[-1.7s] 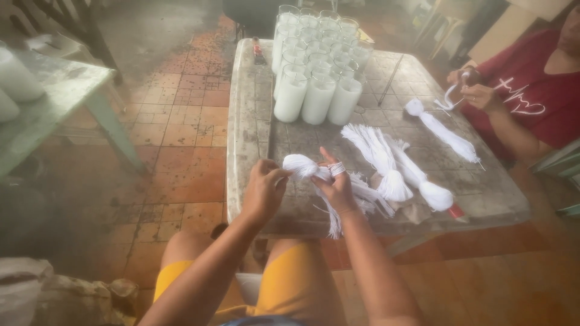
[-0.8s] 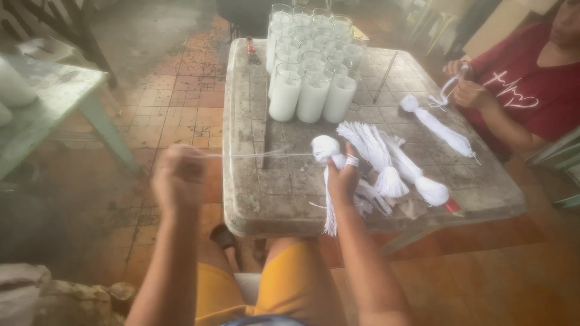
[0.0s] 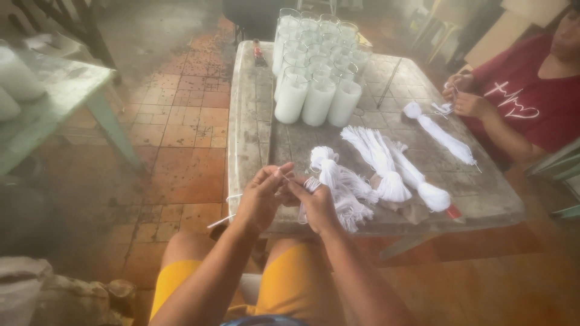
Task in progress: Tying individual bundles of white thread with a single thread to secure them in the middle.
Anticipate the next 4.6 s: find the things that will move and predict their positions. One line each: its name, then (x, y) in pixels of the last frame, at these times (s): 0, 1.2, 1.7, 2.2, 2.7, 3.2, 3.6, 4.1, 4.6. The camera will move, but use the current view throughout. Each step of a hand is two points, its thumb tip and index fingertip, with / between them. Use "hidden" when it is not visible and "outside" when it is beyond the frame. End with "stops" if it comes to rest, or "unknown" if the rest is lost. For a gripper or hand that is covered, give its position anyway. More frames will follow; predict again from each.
small bunch of looped white threads: (312, 185) (328, 191) (523, 243) (420, 267) (359, 224) (353, 205) (351, 214) stops
single white thread: (245, 201) (268, 176) (515, 214) (395, 251) (338, 216) (299, 182) (308, 203) stops
single white thread: hidden hidden (220, 173) (314, 132) (299, 162) stops
left hand: (281, 171)/(279, 173) (291, 182)/(290, 184) (208, 137)/(210, 140) (309, 91)/(302, 105) (346, 214)/(347, 214) (261, 191)/(264, 191) (248, 180)/(249, 179) (263, 200)/(259, 200) (262, 203)/(261, 203)
right hand: (282, 181)/(279, 184) (303, 187)/(304, 177) (576, 227)/(577, 225) (420, 246)/(419, 242) (341, 210)/(341, 211) (343, 181)/(341, 185) (359, 173)/(355, 179) stops

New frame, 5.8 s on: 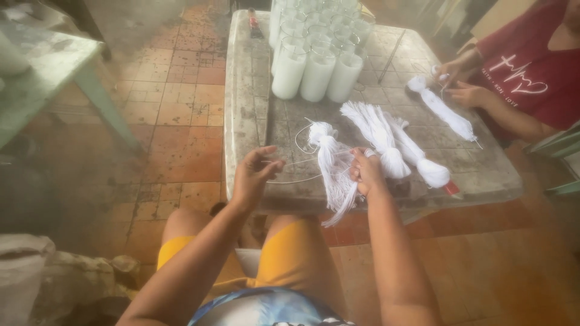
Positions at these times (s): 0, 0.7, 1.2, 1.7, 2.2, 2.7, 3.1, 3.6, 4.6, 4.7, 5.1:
small bunch of looped white threads: (351, 193) (351, 193) (350, 194) (361, 189) (298, 201) (308, 201) (275, 237) (310, 204) (284, 231) (286, 228) (413, 192)
single white thread: (301, 172) (297, 169) (301, 172) (304, 168) (261, 219) (275, 219) (282, 215) (284, 198) (281, 202) hidden hidden
left hand: (280, 164)/(275, 152) (260, 167)/(259, 163) (261, 178)/(259, 176) (242, 185)/(241, 180) (260, 184)/(274, 177) (281, 196)/(277, 200) (283, 220)/(287, 223) (278, 200)/(274, 199) (288, 200)/(287, 200) (294, 202)/(296, 202) (301, 157)/(301, 156)
right hand: (354, 150)/(350, 153) (357, 151)/(353, 153) (357, 151)/(353, 153) (370, 153)/(366, 156) (279, 199)/(284, 199) (287, 195)/(285, 198) (277, 207)/(268, 209) (288, 199)/(288, 201) (279, 240)/(259, 215) (269, 250)/(271, 238) (437, 149)/(446, 141)

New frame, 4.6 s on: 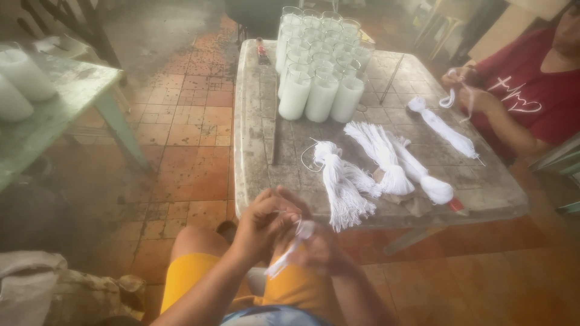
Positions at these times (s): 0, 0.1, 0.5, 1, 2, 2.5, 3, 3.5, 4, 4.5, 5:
large knotted white thread bundle: (339, 181) (339, 181) (339, 181) (346, 168) (337, 179) stops
small bunch of looped white threads: (294, 245) (296, 242) (417, 207) (337, 192) (313, 200) (352, 195) (352, 198) (348, 199) (347, 198) (346, 199) (360, 200)
single white thread: (304, 157) (304, 157) (304, 157) (315, 155) (273, 187) (295, 170) (315, 173) (311, 167) (302, 170) (301, 172) (307, 170)
left hand: (297, 216)/(296, 216) (302, 219)/(304, 218) (307, 175)/(308, 174) (306, 152)/(306, 150) (295, 169)/(299, 166) (252, 162)/(253, 159) (290, 165)/(291, 165) (278, 163)/(277, 163) (259, 165)/(259, 164) (255, 164)/(255, 167) (239, 174)/(240, 174)
right hand: (290, 254)/(270, 230) (280, 263)/(281, 252) (437, 166)/(445, 158) (339, 169)/(356, 159) (295, 171)/(295, 172) (362, 165)/(363, 167) (365, 166)/(362, 167) (365, 167)/(365, 169) (362, 167)/(362, 170) (359, 167)/(359, 170) (367, 170)/(367, 168)

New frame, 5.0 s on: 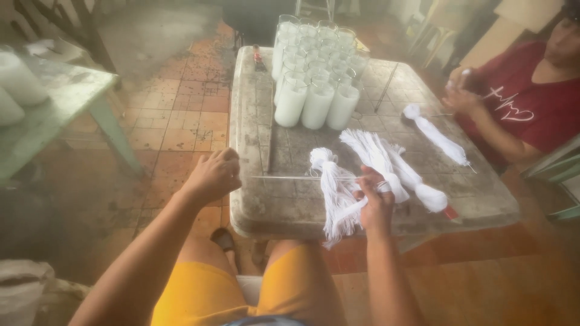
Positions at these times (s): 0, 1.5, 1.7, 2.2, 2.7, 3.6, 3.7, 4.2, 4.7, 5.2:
small bunch of looped white threads: (356, 207) (277, 259) (292, 239) (296, 242) (305, 237) (309, 233) (331, 225) (337, 182) (331, 195) (332, 196)
single white thread: (304, 177) (283, 222) (273, 213) (286, 219) (287, 221) hidden hidden hidden hidden hidden
left hand: (235, 181)/(235, 181) (281, 222)/(279, 227) (276, 211)/(276, 212) (283, 219)/(280, 225) (281, 221)/(278, 224) (300, 236)/(304, 244) (302, 240)/(297, 247) (297, 186)/(298, 184) (292, 173)/(293, 167) (295, 172)/(293, 175)
right hand: (362, 177)/(363, 175) (280, 223)/(281, 219) (285, 217)/(282, 223) (287, 219)/(290, 219) (294, 223)/(292, 228) (283, 239)/(305, 191) (337, 202)/(357, 167) (317, 178)/(336, 154) (323, 174)/(330, 162) (326, 176)/(332, 164)

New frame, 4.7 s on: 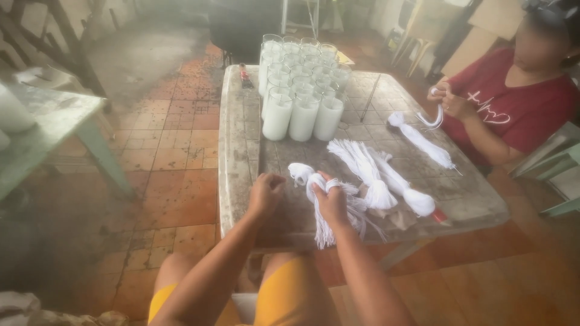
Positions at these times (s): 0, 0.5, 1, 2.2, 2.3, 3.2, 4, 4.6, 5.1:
small bunch of looped white threads: (322, 205) (323, 206) (330, 196) (331, 205) (331, 205) (330, 205) (291, 231) (294, 239) (284, 249)
single white thread: hidden (286, 182) (108, 179) (278, 193) (278, 193) (283, 200) (232, 222) (275, 224) (271, 221)
left hand: (281, 185)/(283, 180) (284, 185)/(282, 188) (161, 164)/(163, 162) (247, 185)/(245, 185) (247, 187)/(244, 188) (248, 212)/(245, 210) (279, 218)/(281, 204) (275, 223)/(274, 228) (267, 220)/(268, 220)
right hand: (312, 185)/(318, 173) (316, 187)/(321, 174) (320, 181)/(331, 169) (343, 177)/(341, 179) (344, 178)/(342, 180) (345, 178)/(343, 183) (271, 219)/(273, 226) (286, 216)/(281, 221) (274, 226)/(271, 228)

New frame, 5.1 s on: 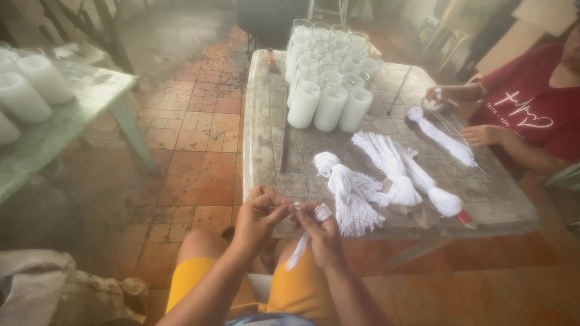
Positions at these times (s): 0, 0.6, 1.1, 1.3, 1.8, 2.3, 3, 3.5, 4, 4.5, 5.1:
small bunch of looped white threads: (306, 235) (305, 237) (316, 232) (309, 236) (318, 234) (361, 181) (347, 195) (349, 194) (352, 185) (349, 191) (354, 193)
single white thread: (295, 206) (299, 212) (302, 213) (311, 214) hidden hidden hidden hidden hidden hidden hidden
single white thread: hidden hidden hidden hidden hidden hidden hidden (292, 154) (209, 177) (308, 178) (300, 180)
left hand: (292, 206)/(293, 206) (296, 213)/(294, 219) (294, 212)/(291, 215) (299, 215)/(298, 215) (312, 232)/(311, 238) (297, 235)/(294, 241) (305, 175)/(308, 170) (254, 154)/(252, 152) (266, 156)/(261, 160) (283, 167)/(282, 170) (266, 169)/(264, 171)
right hand: (299, 212)/(295, 214) (303, 210)/(306, 211) (313, 212)/(309, 215) (326, 208)/(323, 218) (286, 237)/(304, 200) (347, 168)/(365, 151) (336, 178)/(338, 167) (346, 169)/(356, 161) (335, 171)/(336, 171) (334, 175)/(332, 178) (360, 172)/(360, 174)

